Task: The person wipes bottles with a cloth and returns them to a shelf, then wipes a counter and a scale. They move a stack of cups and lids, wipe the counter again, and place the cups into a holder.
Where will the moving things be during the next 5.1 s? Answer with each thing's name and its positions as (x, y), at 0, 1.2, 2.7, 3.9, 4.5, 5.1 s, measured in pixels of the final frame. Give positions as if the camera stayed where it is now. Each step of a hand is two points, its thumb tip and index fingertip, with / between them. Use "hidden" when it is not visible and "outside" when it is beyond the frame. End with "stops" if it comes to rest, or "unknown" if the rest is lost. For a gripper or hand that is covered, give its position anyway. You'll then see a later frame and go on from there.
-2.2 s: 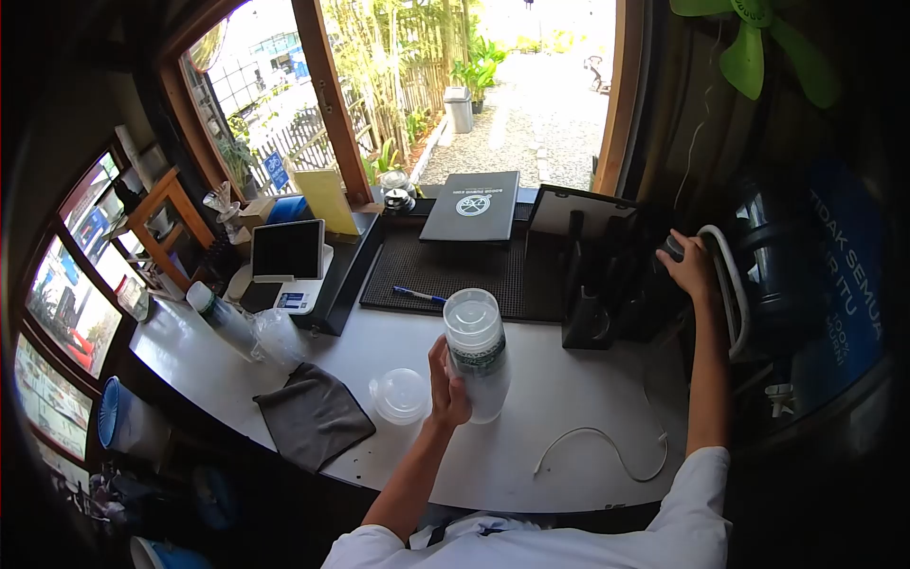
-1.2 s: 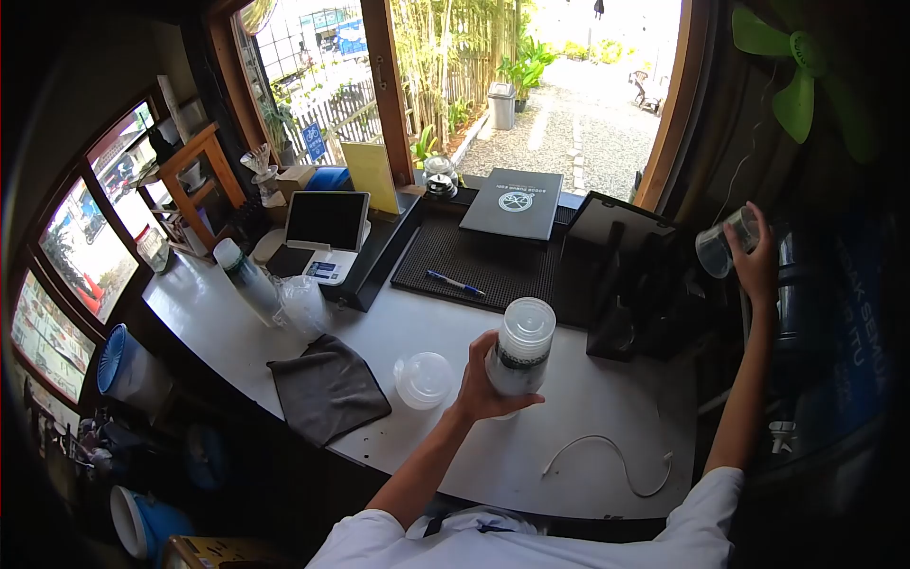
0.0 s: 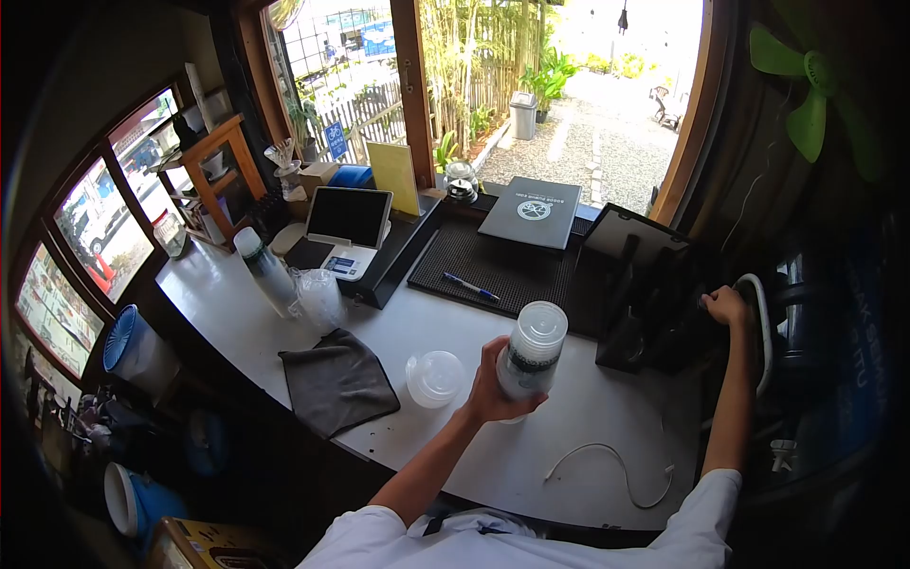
stack of clear plastic cups: (532, 357) (530, 361) (525, 363) (522, 370) (520, 372) (516, 378)
clear plastic cup with green logo: hidden hidden (717, 285) (705, 306) stops
clear plastic cup with green logo: hidden hidden hidden (726, 246) (706, 263) hidden
left hand: (543, 398)/(509, 338) (540, 400)/(511, 340) (537, 400)/(507, 352) (540, 410)/(500, 344) (541, 406)/(503, 357) (537, 414)/(501, 347)
right hand: (703, 298)/(714, 294) (725, 273)/(744, 251) (724, 266)/(741, 251) (732, 230)/(749, 218) (700, 253)/(709, 248) (560, 375)/(574, 293)

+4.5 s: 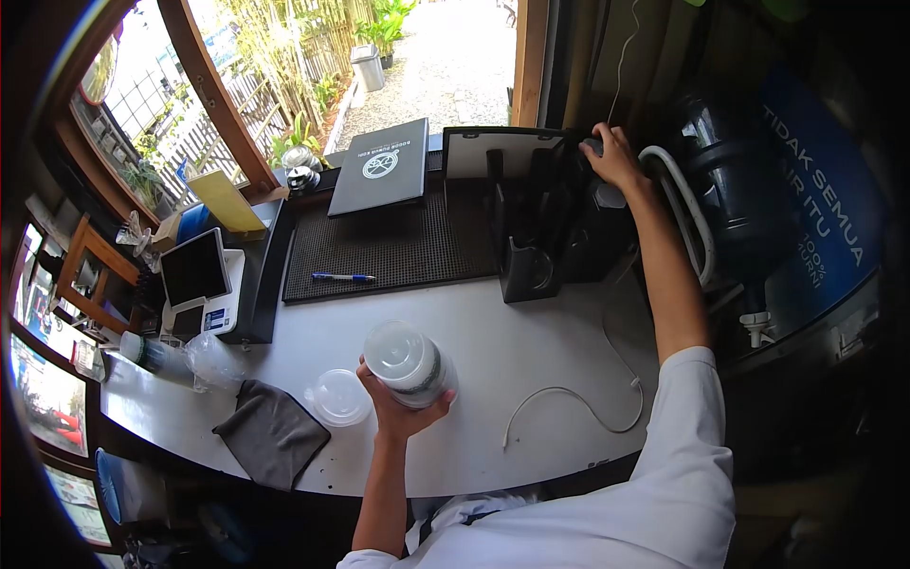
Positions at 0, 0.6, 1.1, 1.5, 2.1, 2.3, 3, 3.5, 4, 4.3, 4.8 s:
stack of clear plastic cups: (408, 367) (408, 374) (414, 366) (416, 363) (422, 371) (419, 367) (422, 365) (424, 379) (422, 368) (428, 375) (428, 383)
clear plastic cup with green logo: hidden (410, 326) (604, 128) hidden hidden hidden hidden hidden hidden hidden hidden
clear plastic cup with green logo: hidden hidden hidden hidden (538, 151) (610, 103) hidden hidden hidden hidden hidden
clear plastic cup with green logo: hidden hidden hidden hidden hidden hidden hidden (430, 316) (606, 132) hidden hidden
left hand: (449, 392)/(381, 361) (449, 403)/(378, 346) (413, 402)/(383, 348) (381, 394)/(380, 349) (453, 401)/(387, 361) (437, 401)/(394, 358) (389, 396)/(386, 356) (460, 404)/(383, 356) (398, 400)/(379, 352) (386, 384)/(385, 357) (457, 417)/(389, 352)
right hand: (581, 143)/(590, 133) (423, 391)/(385, 293) (591, 125)/(621, 97) (576, 126)/(591, 111) (566, 142)/(584, 85) (609, 90)/(639, 71) (582, 128)/(598, 118) (445, 367)/(420, 261) (597, 123)/(624, 99) (577, 123)/(598, 105) (545, 239)/(650, 100)

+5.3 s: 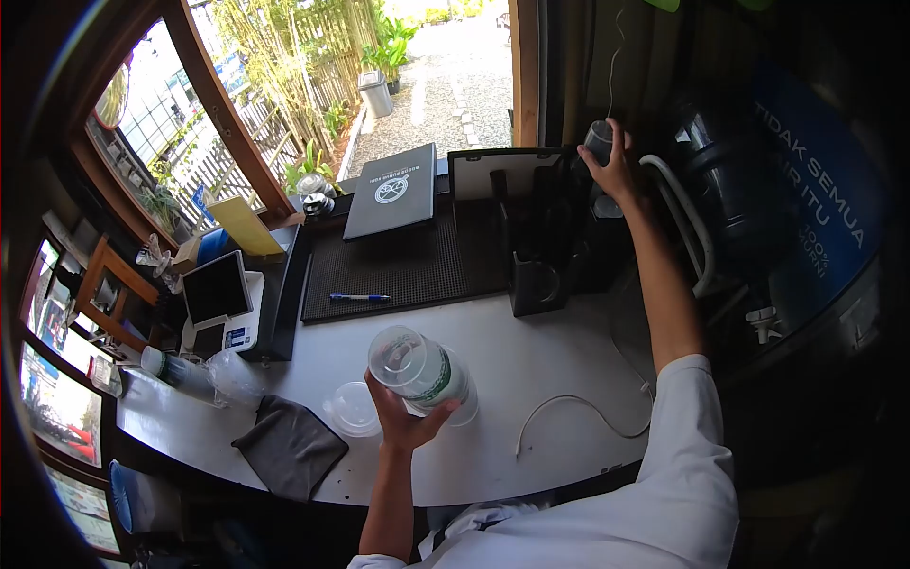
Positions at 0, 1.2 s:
clear plastic cup with green logo: (596, 147) (586, 163)
right hand: (586, 145)/(610, 117) (563, 148)/(599, 111)

